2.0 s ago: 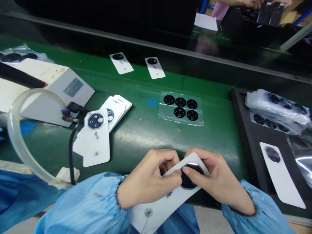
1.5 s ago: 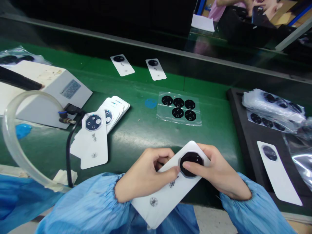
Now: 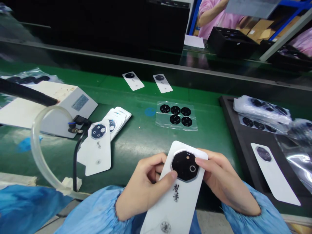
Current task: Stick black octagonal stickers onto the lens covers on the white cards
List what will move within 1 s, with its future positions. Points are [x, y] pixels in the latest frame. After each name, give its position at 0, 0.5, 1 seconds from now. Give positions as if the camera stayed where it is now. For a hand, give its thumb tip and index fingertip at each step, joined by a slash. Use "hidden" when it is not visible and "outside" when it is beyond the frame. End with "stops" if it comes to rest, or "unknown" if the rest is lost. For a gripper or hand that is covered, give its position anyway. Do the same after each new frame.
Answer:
white card with round lens cover: [175, 192] [175, 199] [176, 199]
left hand: [181, 175]/[170, 176] [183, 174]/[174, 179] [175, 163]/[170, 177]
right hand: [193, 157]/[186, 164] [193, 159]/[193, 177] [191, 165]/[183, 167]

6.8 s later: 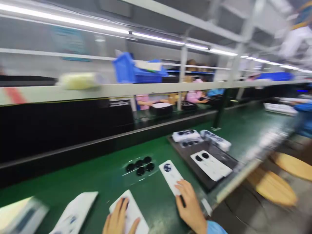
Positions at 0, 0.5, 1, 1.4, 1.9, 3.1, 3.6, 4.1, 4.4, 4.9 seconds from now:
white card with round lens cover: [130, 215] [136, 224] [131, 224] [131, 222] [132, 223] [132, 224] [133, 221] [138, 215] stops
white card with round lens cover: [173, 179] [177, 176] [177, 176] [177, 176] [177, 176] [177, 176] [177, 176] [177, 176] [178, 183] [171, 205]
round blue protective film: hidden [134, 202] [133, 202] [132, 201] [132, 202] [132, 202] [118, 185] [119, 177] hidden hidden
round blue protective film: [167, 168] [170, 167] [170, 167] [170, 167] [170, 167] [170, 167] [170, 167] [170, 167] [170, 172] [163, 188]
left hand: [133, 215]/[128, 197] [127, 199]/[132, 195] [131, 195]/[132, 196] [129, 195]/[131, 196] [131, 194]/[131, 196] [129, 199]/[130, 201] [111, 186]/[112, 186] [116, 175]/[115, 176] [135, 164]/[138, 163] [159, 183]/[160, 185]
right hand: [175, 199]/[174, 184] [138, 220]/[135, 191] [135, 225]/[130, 189] [131, 219]/[129, 194] [132, 219]/[130, 195] [132, 219]/[131, 192] [132, 220]/[131, 191] [145, 188]/[143, 175] [169, 181]/[166, 162] [159, 203]/[159, 173]

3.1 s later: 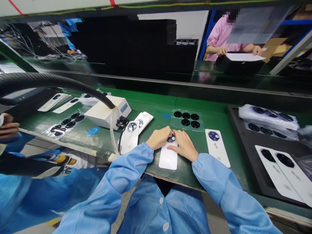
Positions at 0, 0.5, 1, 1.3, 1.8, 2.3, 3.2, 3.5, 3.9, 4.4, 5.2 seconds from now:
white card with round lens cover: [217, 148] [217, 148] [217, 148] [215, 153] [201, 162] [201, 162] [202, 163] [203, 165] [201, 164] [200, 164] [199, 163]
round blue protective film: [171, 138] [164, 121] [166, 116] hidden hidden hidden hidden hidden hidden hidden hidden
round blue protective film: [214, 136] [214, 136] [214, 136] [212, 139] [199, 147] [199, 148] [202, 148] [198, 149] [200, 148] [197, 147] [196, 148]
left hand: [169, 135]/[170, 136] [160, 118]/[160, 119] [164, 114]/[163, 114] [182, 113]/[184, 113] [196, 141]/[197, 142] [199, 141]/[197, 142] [197, 146]/[197, 148] [195, 146]/[195, 149] [196, 151]/[197, 155] [195, 142]/[198, 143] [194, 142]/[195, 144]
right hand: [168, 147]/[172, 131] [168, 147]/[172, 131] [184, 136]/[186, 126] [206, 145]/[211, 129] [191, 153]/[201, 134] [196, 154]/[198, 140] [194, 154]/[198, 141] [194, 154]/[195, 138] [194, 153]/[197, 142] [194, 154]/[198, 141] [202, 146]/[200, 139]

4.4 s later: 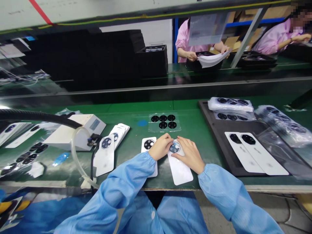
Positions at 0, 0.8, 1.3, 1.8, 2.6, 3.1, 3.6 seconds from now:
white card with round lens cover: [179, 162] [178, 162] [178, 162] [177, 162] [176, 162] [175, 161] [173, 161]
round blue protective film: [175, 147] [174, 147] [174, 147] [175, 147] [169, 157] [140, 122] hidden
left hand: [172, 142]/[176, 143] [172, 143]/[173, 144] [173, 143]/[172, 143] [170, 146]/[174, 146] [163, 153]/[165, 155] [139, 120]/[138, 120] [155, 183]/[151, 163]
right hand: [173, 154]/[176, 141] [180, 144]/[177, 138] [179, 145]/[176, 139] [174, 155]/[173, 141] [174, 155]/[174, 140] [174, 154]/[175, 141] [171, 175]/[171, 156]

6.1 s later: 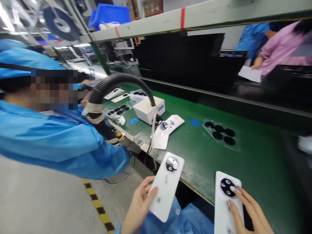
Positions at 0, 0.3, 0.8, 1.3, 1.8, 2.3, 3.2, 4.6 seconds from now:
white card with round lens cover: [167, 186] [196, 171] [198, 166] [132, 176] [121, 168] [172, 177] [196, 166] [196, 166]
white card with round lens cover: [229, 207] [229, 206] [234, 208] [197, 164] [207, 171] [234, 185] stops
black octagonal sticker: [217, 135] [217, 135] [217, 135] [217, 135] [217, 135] [217, 135] [219, 136] [208, 126]
left hand: [159, 185]/[158, 178] [192, 172]/[187, 159] [196, 184]/[197, 175] [125, 175]/[124, 174] [115, 170]/[113, 168] [165, 173]/[161, 164] [217, 138]/[216, 139] [217, 125]/[213, 126]
right hand: [232, 206]/[236, 190] [236, 198]/[246, 185] outside/[228, 203] [185, 186]/[188, 167] [201, 196]/[198, 177] [230, 203]/[227, 191] [223, 144]/[225, 130] [227, 137]/[229, 129]

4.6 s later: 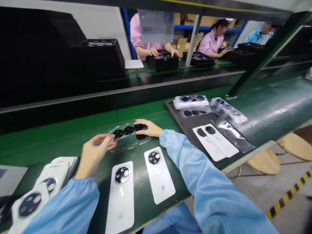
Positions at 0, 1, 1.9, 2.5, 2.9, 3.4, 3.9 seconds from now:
black octagonal sticker: [112, 138] [130, 160] [117, 179] [118, 174] stops
left hand: [113, 135]/[114, 137] [126, 175]/[121, 157] [115, 190]/[111, 168] [116, 182]/[113, 164] [117, 181]/[114, 164] stops
right hand: [136, 134]/[134, 125] [130, 169]/[122, 156] [134, 189]/[124, 163] [131, 188]/[119, 163] [129, 189]/[119, 164] stops

